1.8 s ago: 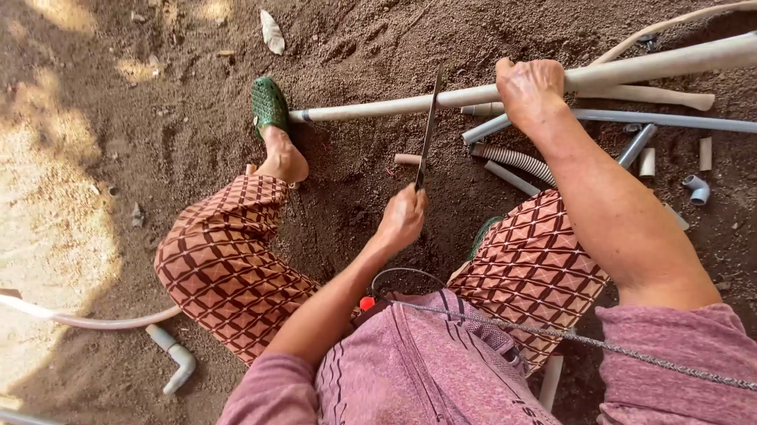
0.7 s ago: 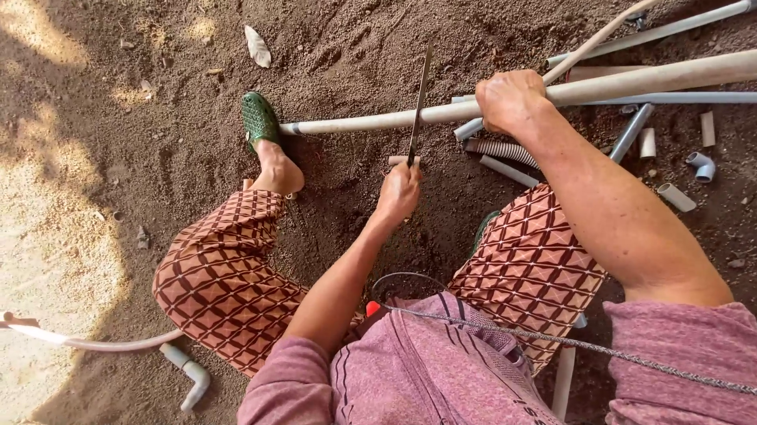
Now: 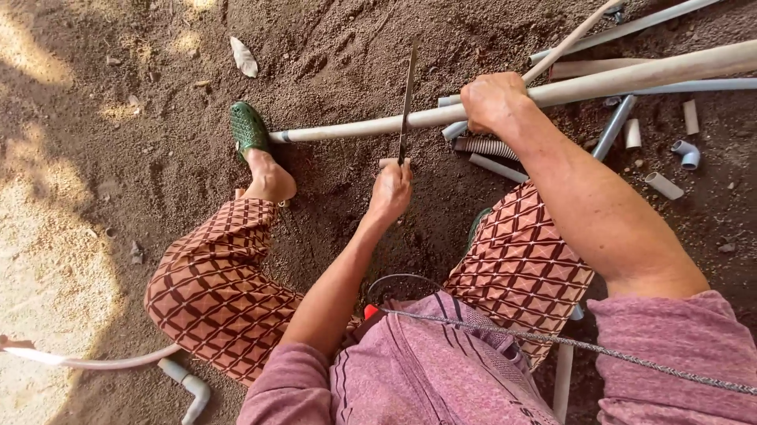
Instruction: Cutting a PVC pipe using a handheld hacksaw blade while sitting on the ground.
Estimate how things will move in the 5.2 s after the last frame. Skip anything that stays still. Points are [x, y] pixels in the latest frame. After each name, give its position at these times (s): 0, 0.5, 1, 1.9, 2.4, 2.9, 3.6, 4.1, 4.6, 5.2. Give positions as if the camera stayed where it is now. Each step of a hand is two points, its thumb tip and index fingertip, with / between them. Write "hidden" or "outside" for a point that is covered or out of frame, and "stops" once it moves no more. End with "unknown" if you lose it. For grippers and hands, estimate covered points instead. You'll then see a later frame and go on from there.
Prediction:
hacksaw blade: [407, 105] [410, 106] [408, 112] [407, 149] [401, 138] [404, 107] [403, 141] [406, 131] [403, 128] [404, 138]
left hand: [407, 161]/[407, 182] [408, 158]/[411, 180] [406, 166]/[411, 184] [406, 212]/[409, 227] [401, 197]/[411, 211] [402, 163]/[405, 178] [403, 202]/[408, 217] [406, 198]/[410, 205] [405, 190]/[410, 201] [406, 196]/[411, 211]
right hand: [486, 118]/[488, 115] [488, 126]/[491, 120] [480, 132]/[486, 119] [486, 113]/[489, 106] [475, 118]/[476, 107] [480, 122]/[482, 113] [479, 123]/[479, 110] [477, 131]/[481, 115] [474, 132]/[478, 118] [478, 127]/[478, 112]

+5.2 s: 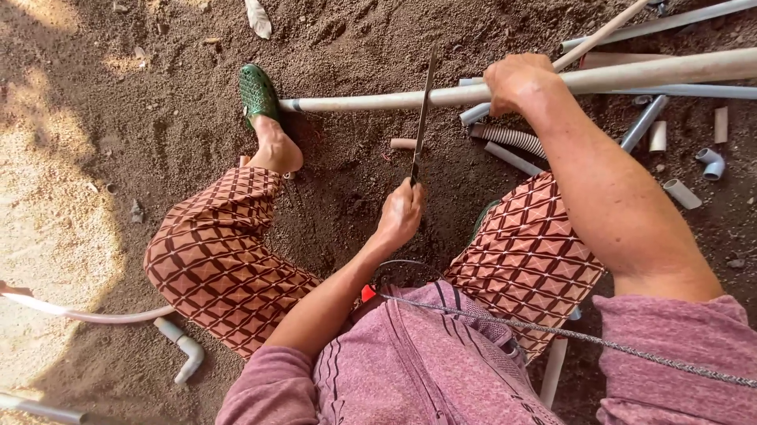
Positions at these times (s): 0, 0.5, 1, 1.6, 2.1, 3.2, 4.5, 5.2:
hacksaw blade: [422, 120] [423, 125] [423, 110] [424, 124] [422, 124] [420, 122] [425, 91] [423, 101]
long off-white PVC pipe: [478, 94] [480, 93] [478, 99] [481, 92] [478, 95] [475, 96] [473, 102] [470, 112]
left hand: [419, 181]/[421, 197] [418, 188]/[420, 205] [419, 173]/[422, 192] [419, 190]/[421, 202] [415, 191]/[419, 207] [414, 187]/[417, 205] [418, 147]/[421, 166] [412, 164]/[419, 179]
right hand: [502, 115]/[503, 99] [501, 116]/[505, 100] [497, 124]/[504, 105] [503, 113]/[512, 97] [503, 115]/[506, 101] [495, 117]/[498, 101] [494, 126]/[498, 107] [476, 130]/[491, 115]

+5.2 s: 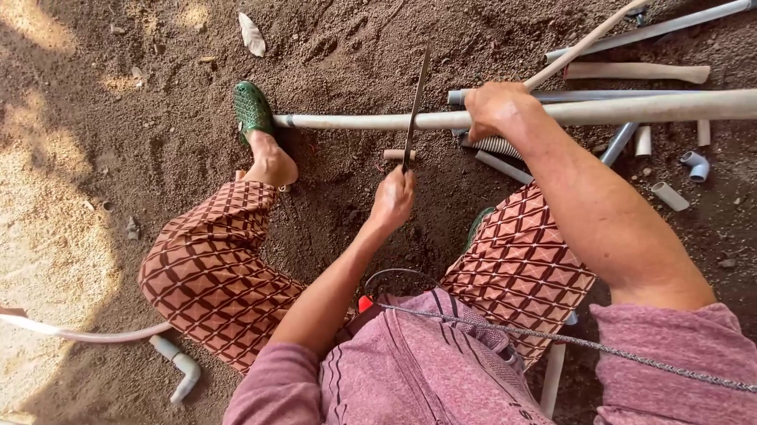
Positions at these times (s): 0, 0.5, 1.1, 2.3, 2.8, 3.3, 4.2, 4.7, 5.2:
hacksaw blade: [415, 111] [413, 106] [413, 102] [411, 121] [415, 110] [417, 106] [415, 118] [413, 131] [414, 125]
long off-white PVC pipe: [461, 119] [465, 109] [470, 106] [465, 101] [468, 102] [466, 110] [467, 105] stops
left hand: [407, 172]/[415, 186] [407, 167]/[412, 183] [409, 159]/[416, 175] [409, 183]/[414, 199] [409, 177]/[414, 188] [413, 163]/[415, 180] [409, 177]/[415, 192] [408, 191]/[413, 207] [411, 186]/[412, 204]
right hand: [468, 136]/[482, 121] [475, 125]/[486, 107] [477, 126]/[489, 102] [474, 123]/[485, 108] [479, 126]/[488, 107] [477, 137]/[490, 118] [479, 130]/[495, 111] [477, 130]/[492, 111] [459, 88]/[479, 115]

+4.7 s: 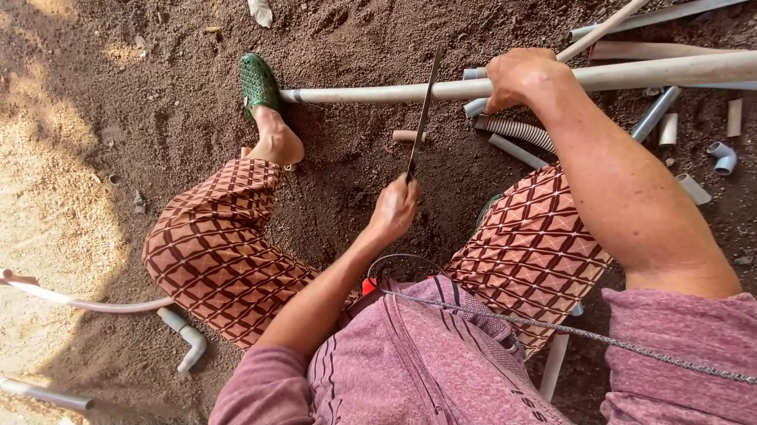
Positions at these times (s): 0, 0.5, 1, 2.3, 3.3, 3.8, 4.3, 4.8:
hacksaw blade: [423, 116] [425, 110] [427, 109] [428, 83] [429, 80] [428, 74] stops
left hand: [414, 178]/[418, 195] [417, 174]/[418, 192] [420, 171]/[423, 189] [420, 144]/[424, 156] [421, 152]/[426, 166] stops
right hand: [489, 119]/[506, 99] [474, 73]/[493, 103] [481, 66]/[508, 96] [481, 71]/[503, 96] [490, 79]/[499, 94] stops

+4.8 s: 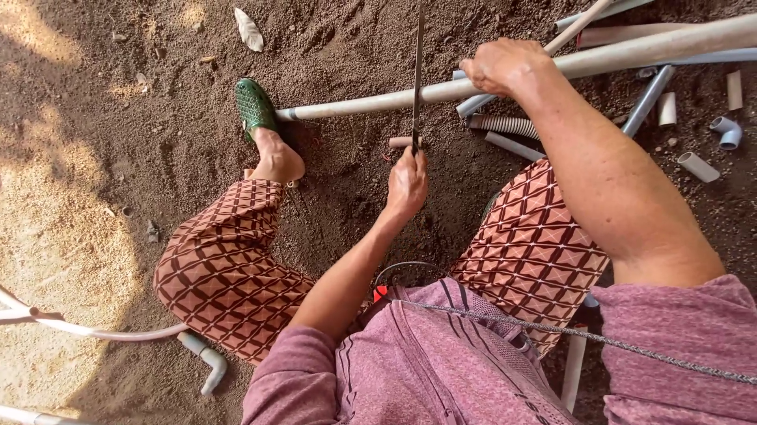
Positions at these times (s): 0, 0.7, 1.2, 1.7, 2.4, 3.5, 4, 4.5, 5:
hacksaw blade: [418, 77] [421, 113] [418, 94] [418, 113] [416, 83] [419, 112] [418, 107] stops
left hand: [420, 150]/[425, 166] [424, 180]/[430, 195] [416, 160]/[424, 175] [419, 174]/[425, 190] [419, 147]/[427, 165] [424, 176]/[429, 193] [422, 171]/[427, 187] [422, 166]/[425, 182] [416, 172]/[422, 187]
right hand: [474, 75]/[485, 86] [472, 68]/[496, 88] [465, 81]/[482, 100] [488, 106]/[497, 94] [479, 114]/[494, 94] [484, 110]/[499, 87] [488, 102]/[493, 83] [484, 100]/[495, 81] [481, 102]/[494, 84]

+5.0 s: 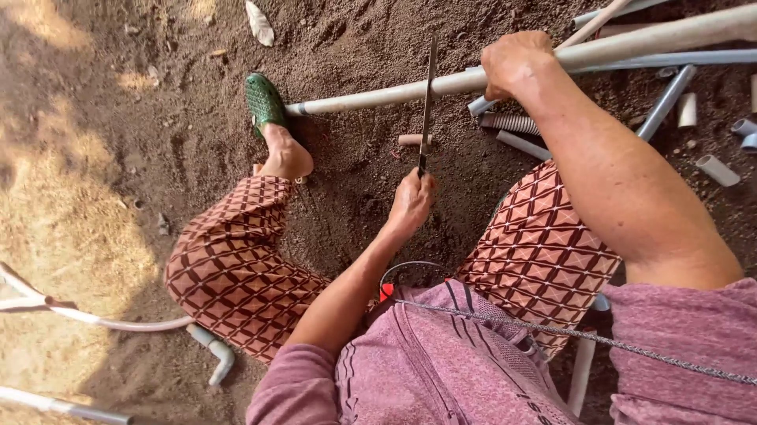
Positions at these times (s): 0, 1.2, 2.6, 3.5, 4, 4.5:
hacksaw blade: [427, 104] [425, 92] [421, 85] [425, 91] [422, 99] [421, 103]
long off-white PVC pipe: [479, 79] [467, 98] [466, 93] stops
left hand: [428, 171]/[434, 187] [428, 163]/[434, 174] [424, 154]/[431, 167] [422, 160]/[430, 173] [418, 170]/[424, 187] [417, 172]/[423, 189]
right hand: [496, 100]/[509, 81] [485, 120]/[492, 99] [488, 109]/[502, 92] stops

